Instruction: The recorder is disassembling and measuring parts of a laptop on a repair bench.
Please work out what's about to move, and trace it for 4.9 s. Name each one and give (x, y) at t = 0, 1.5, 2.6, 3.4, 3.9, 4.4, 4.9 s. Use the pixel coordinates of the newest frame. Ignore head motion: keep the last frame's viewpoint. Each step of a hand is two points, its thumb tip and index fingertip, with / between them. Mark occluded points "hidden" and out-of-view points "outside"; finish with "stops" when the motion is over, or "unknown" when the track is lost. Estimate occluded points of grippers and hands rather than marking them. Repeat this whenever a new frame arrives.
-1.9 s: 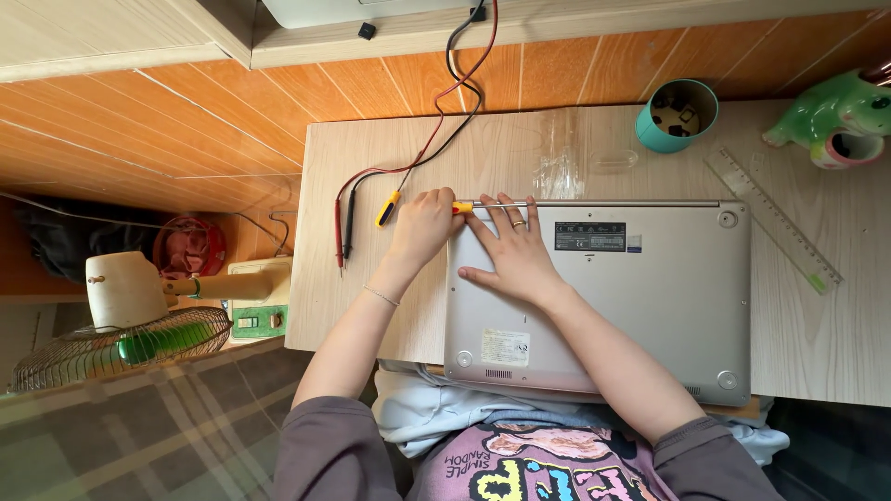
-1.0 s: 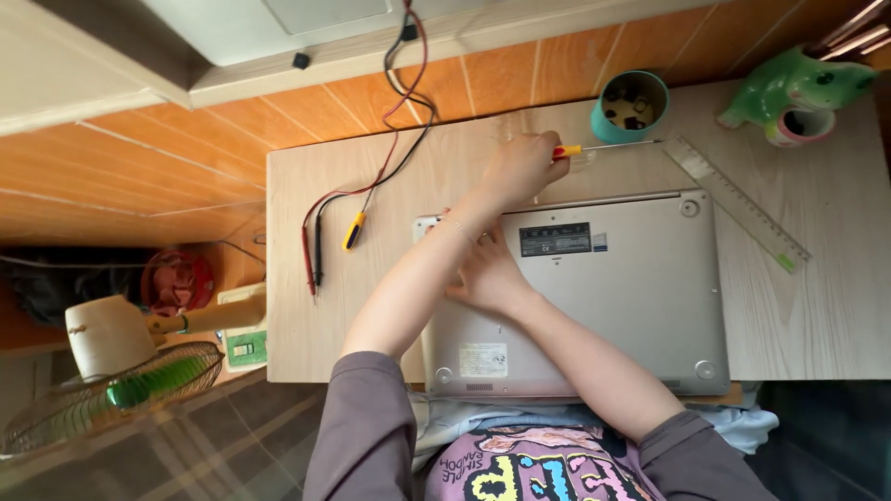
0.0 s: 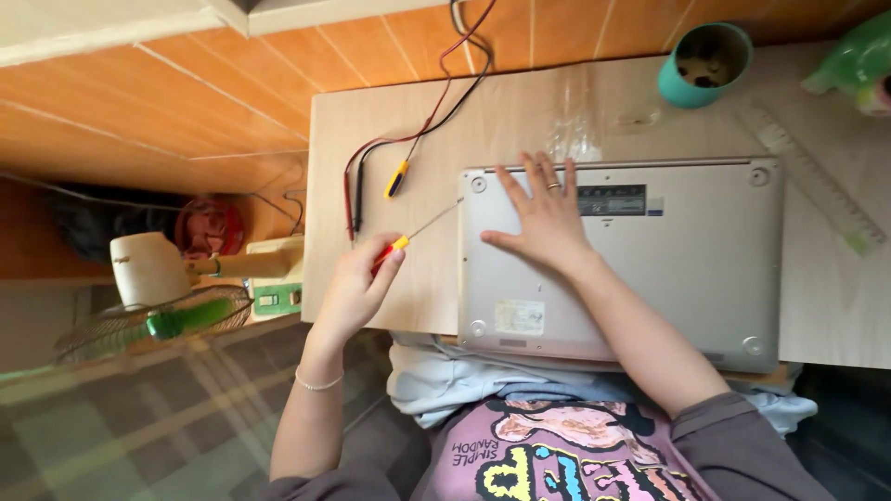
red and yellow screwdriver: (409, 237) (467, 272) (429, 242) hidden hidden hidden hidden
upside-down silver laptop: (618, 262) (611, 242) (593, 245) stops
left hand: (401, 253)/(402, 240) (466, 278)/(465, 260) (418, 267)/(419, 251) (458, 242)/(434, 242) (436, 244)/(446, 225) (435, 234)/(432, 231) (454, 221)/(435, 221)
right hand: (484, 238)/(500, 167) (598, 338)/(619, 288) (495, 335)/(485, 290) stops

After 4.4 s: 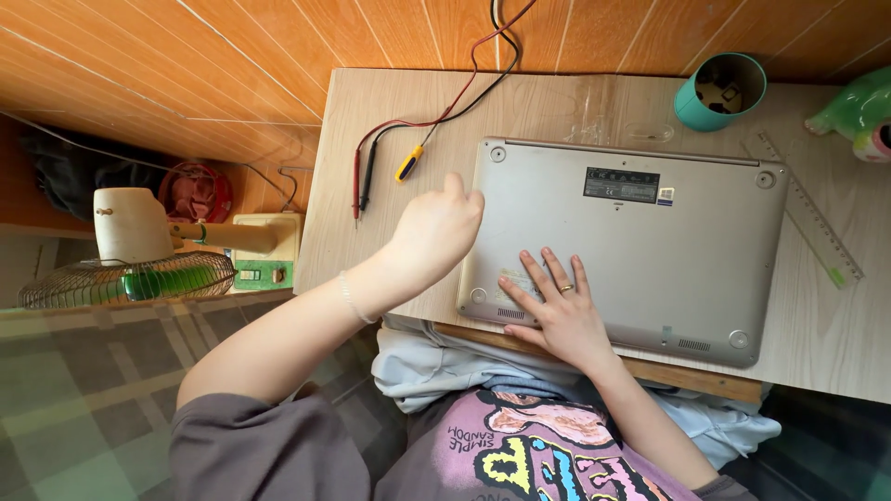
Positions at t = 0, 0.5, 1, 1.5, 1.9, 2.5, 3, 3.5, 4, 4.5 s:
left hand: (462, 217)/(459, 214) (482, 206)/(461, 205) (472, 222)/(477, 212) (478, 202)/(456, 207) (474, 217)/(454, 216) (460, 205)/(455, 203) (471, 214)/(475, 200) (471, 218)/(469, 213) (458, 212)/(455, 213) (461, 199)/(437, 210)

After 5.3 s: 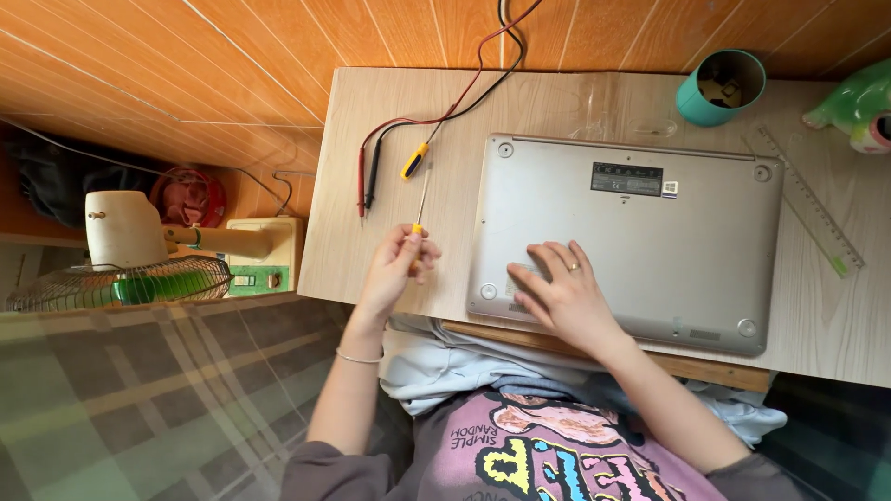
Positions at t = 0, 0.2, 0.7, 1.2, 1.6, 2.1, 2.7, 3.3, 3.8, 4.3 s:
red and yellow screwdriver: (419, 223) (441, 237) (464, 223) (463, 219) (478, 208) (482, 207) (482, 199) (496, 210) (529, 211) (563, 229)
left hand: (415, 233)/(427, 236) (454, 247)/(466, 243) (476, 234)/(491, 228) (478, 228)/(491, 228) (492, 220)/(486, 224) (489, 217)/(481, 218) (489, 211)/(479, 215) (511, 227)/(510, 235) (549, 229)/(544, 231) (577, 242)/(567, 256)
right hand: (516, 299)/(511, 266) (509, 266)/(501, 250) (508, 258)/(496, 242) (508, 257)/(495, 241) (508, 255)/(497, 239) (508, 255)/(498, 239) (507, 255)/(498, 239) (514, 239)/(512, 229) (557, 235)/(555, 234) (578, 255)/(577, 261)

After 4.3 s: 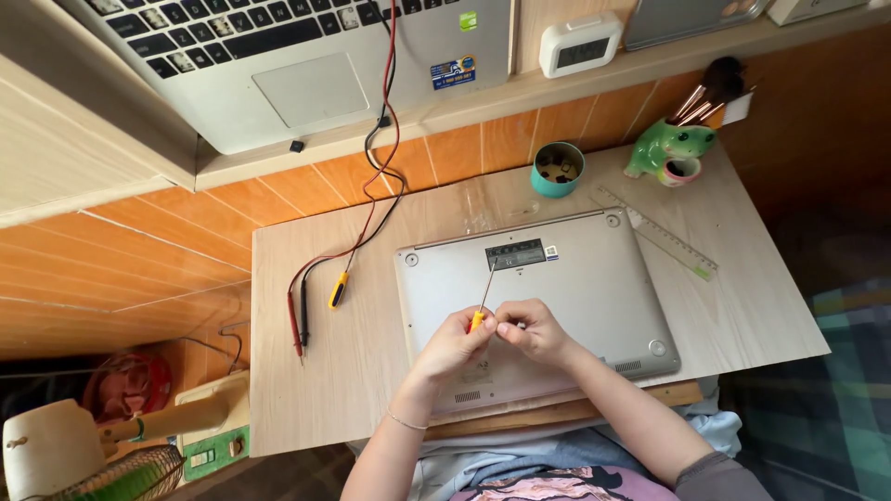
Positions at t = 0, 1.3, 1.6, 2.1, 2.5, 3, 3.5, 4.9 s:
red and yellow screwdriver: (480, 310) (354, 357) (355, 355) (358, 346) (384, 407) (380, 423) (392, 414) hidden
left hand: (493, 318)/(492, 332) (364, 348)/(366, 359) (365, 345)/(366, 357) (356, 357)/(349, 347) (362, 437)/(366, 417) (364, 447)/(367, 432) (379, 452)/(376, 436) (402, 447)/(396, 434)
right hand: (499, 328)/(502, 334) (570, 101)/(609, 25) (487, 353)/(509, 281) (464, 411)/(447, 366) (461, 414)/(445, 371) (461, 411)/(445, 369) stops

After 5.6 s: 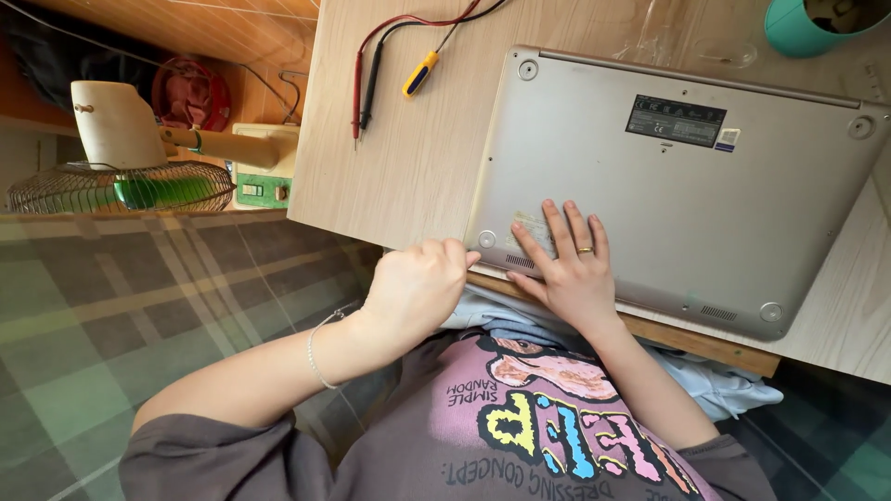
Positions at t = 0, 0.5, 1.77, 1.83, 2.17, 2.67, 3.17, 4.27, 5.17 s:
red and yellow screwdriver: hidden (460, 263) (464, 259) hidden hidden hidden hidden (462, 254) (425, 237)
left hand: (467, 264)/(440, 269) (460, 281)/(460, 265) (458, 277)/(457, 264) (459, 274)/(454, 265) (460, 278)/(457, 265) (460, 263)/(445, 261) (459, 269)/(449, 256) (451, 251)/(448, 236) (416, 222)/(396, 240)

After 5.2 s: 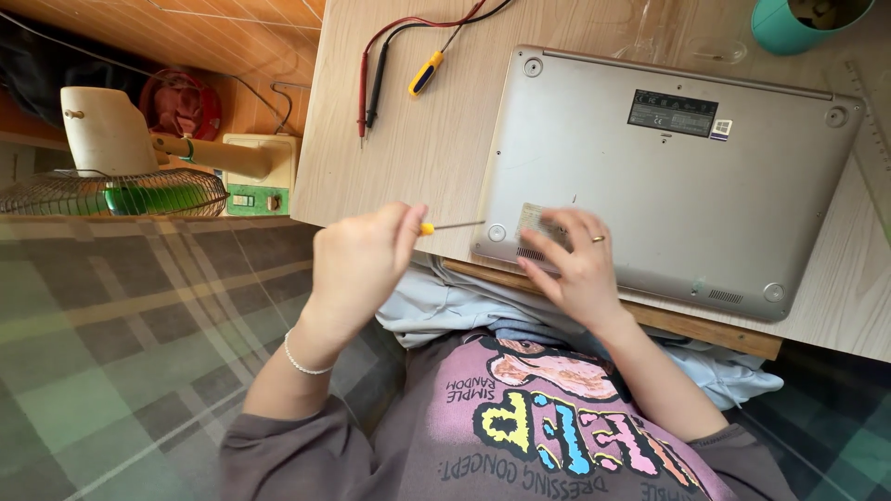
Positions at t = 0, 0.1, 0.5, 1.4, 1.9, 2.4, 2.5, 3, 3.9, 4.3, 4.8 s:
red and yellow screwdriver: (434, 227) (427, 210) (421, 158) (426, 166) (426, 164) (428, 163) (424, 161) (443, 246) (461, 250) (454, 252) hidden
left hand: (426, 211)/(405, 230) (405, 195)/(404, 210) (385, 151)/(411, 165) (389, 165)/(414, 172) (389, 165)/(414, 171) (390, 162)/(415, 168) (391, 166)/(410, 169) (422, 262)/(419, 252) (452, 267)/(434, 258) (445, 266)/(460, 240) (450, 266)/(454, 247)
right hand: (519, 265)/(523, 232) (510, 264)/(510, 245) (484, 256)/(482, 246) (482, 254)/(484, 241) (481, 248)/(484, 240) (485, 250)/(484, 241) stops

